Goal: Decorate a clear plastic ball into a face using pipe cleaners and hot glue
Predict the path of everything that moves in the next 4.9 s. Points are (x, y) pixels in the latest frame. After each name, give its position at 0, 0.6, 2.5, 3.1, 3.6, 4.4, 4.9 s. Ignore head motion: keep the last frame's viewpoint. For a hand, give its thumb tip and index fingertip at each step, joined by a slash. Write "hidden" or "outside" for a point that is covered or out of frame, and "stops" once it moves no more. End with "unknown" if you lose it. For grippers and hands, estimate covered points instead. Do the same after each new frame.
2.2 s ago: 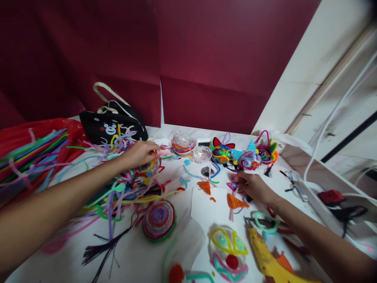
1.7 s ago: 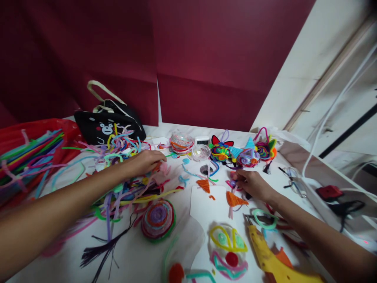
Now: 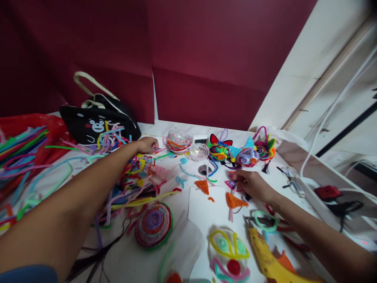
white paper with pipe cleaner eye: hidden hidden (155, 131) (161, 127) (225, 180) (248, 281) hidden
left hand: (156, 155)/(157, 150) (164, 145)/(161, 146) (150, 129)/(147, 127) (156, 117)/(150, 114) (209, 155)/(203, 150) (223, 241)/(233, 232) outside
right hand: (239, 184)/(234, 182) (239, 184)/(235, 182) (239, 184)/(233, 182) (237, 178)/(235, 184) (258, 214)/(245, 208) (275, 272)/(264, 242) outside/(253, 250)

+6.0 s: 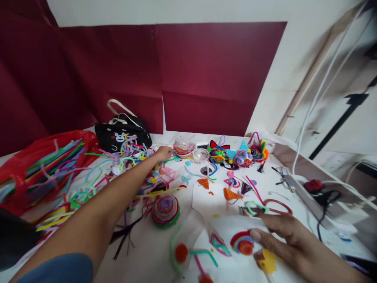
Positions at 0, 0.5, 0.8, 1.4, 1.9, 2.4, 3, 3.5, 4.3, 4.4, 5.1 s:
white paper with pipe cleaner eye: (239, 237) (232, 226) (230, 224) (226, 223) (227, 224) (225, 223) stops
tangled pile of colorful pipe cleaners: (125, 169) (125, 169) (125, 169) (125, 169) (125, 169) (125, 169) (134, 175) (131, 177) stops
right hand: (249, 238)/(248, 247) (240, 216)/(243, 234) (239, 216)/(241, 231) (236, 214)/(237, 229) (238, 217)/(233, 222) (235, 217)/(234, 230) (234, 215)/(235, 229) (230, 215)/(235, 231) (230, 215)/(235, 230) stops

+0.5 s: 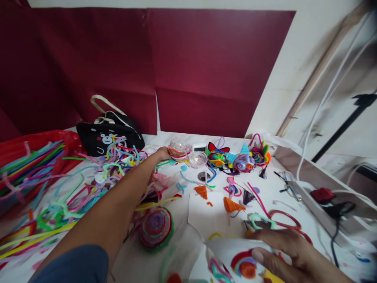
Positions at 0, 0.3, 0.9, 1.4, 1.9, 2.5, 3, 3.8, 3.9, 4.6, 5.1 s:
white paper with pipe cleaner eye: (239, 258) (235, 254) (231, 252) (231, 252) (229, 251) (230, 251) (228, 252) (227, 251) (226, 251) (227, 251) (232, 263)
tangled pile of colorful pipe cleaners: (112, 175) (112, 175) (112, 175) (112, 175) (112, 175) (118, 186) (115, 188) (115, 188) (115, 187) (112, 188) (110, 192)
left hand: (177, 155)/(176, 153) (179, 154)/(179, 152) (177, 159)/(176, 157) (174, 165)/(172, 165) (145, 173)/(146, 159) (135, 169)/(141, 153) (130, 165)/(139, 161) (133, 160)/(131, 160) (132, 156)/(129, 157) (130, 156)/(127, 150) (127, 181)/(122, 161)
right hand: (250, 247)/(253, 267) (247, 245)/(249, 262) (243, 243)/(244, 261) (245, 245)/(239, 248) (242, 245)/(240, 260) (241, 243)/(241, 260) (237, 243)/(242, 262) (236, 242)/(242, 260) (235, 241)/(242, 260) (236, 242)/(239, 257) unknown

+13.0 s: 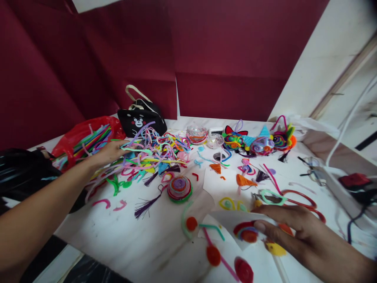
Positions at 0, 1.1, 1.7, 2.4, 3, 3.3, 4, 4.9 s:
white paper with pipe cleaner eye: (242, 227) (243, 230) (231, 225) (232, 222) (227, 204) (224, 202) (214, 183) (194, 169)
large clear dome with pipe cleaner rim: (197, 134) (197, 134) (197, 134) (197, 134) (198, 132) (197, 132) (193, 138) (189, 137)
tangled pile of colorful pipe cleaners: (145, 156) (144, 155) (156, 149) (155, 145) (146, 148) stops
left hand: (138, 148)/(138, 146) (130, 148)/(129, 146) (170, 160)/(176, 154) (168, 159)/(174, 153) (198, 137)/(199, 131) (197, 137)/(197, 137) (191, 149)/(191, 151) (184, 139)/(184, 141)
right hand: (256, 227)/(250, 235) (259, 232)/(250, 236) (259, 225)/(250, 232) (257, 220)/(248, 225) (244, 201)/(245, 210) (239, 197)/(240, 207) (221, 179)/(228, 187) (200, 146)/(193, 141)

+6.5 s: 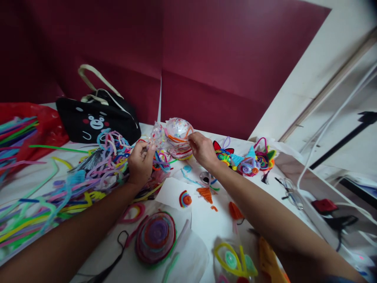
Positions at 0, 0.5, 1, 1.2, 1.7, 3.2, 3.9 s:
large clear dome with pipe cleaner rim: (179, 137) (180, 148) (181, 147) (181, 143) (178, 148) (178, 150) hidden
small clear plastic half ball: hidden hidden hidden hidden hidden (202, 157) (186, 153)
left hand: (153, 147)/(151, 149) (152, 148)/(150, 149) (160, 151)/(158, 154) (158, 150)/(156, 153) (153, 148)/(151, 150) (159, 153)/(156, 144) (194, 165)/(185, 144)
right hand: (191, 142)/(185, 142) (193, 152)/(188, 151) (192, 152)/(191, 153) (192, 146)/(190, 147) (187, 154)/(184, 156) (208, 160)/(206, 162) (198, 165)/(197, 168)

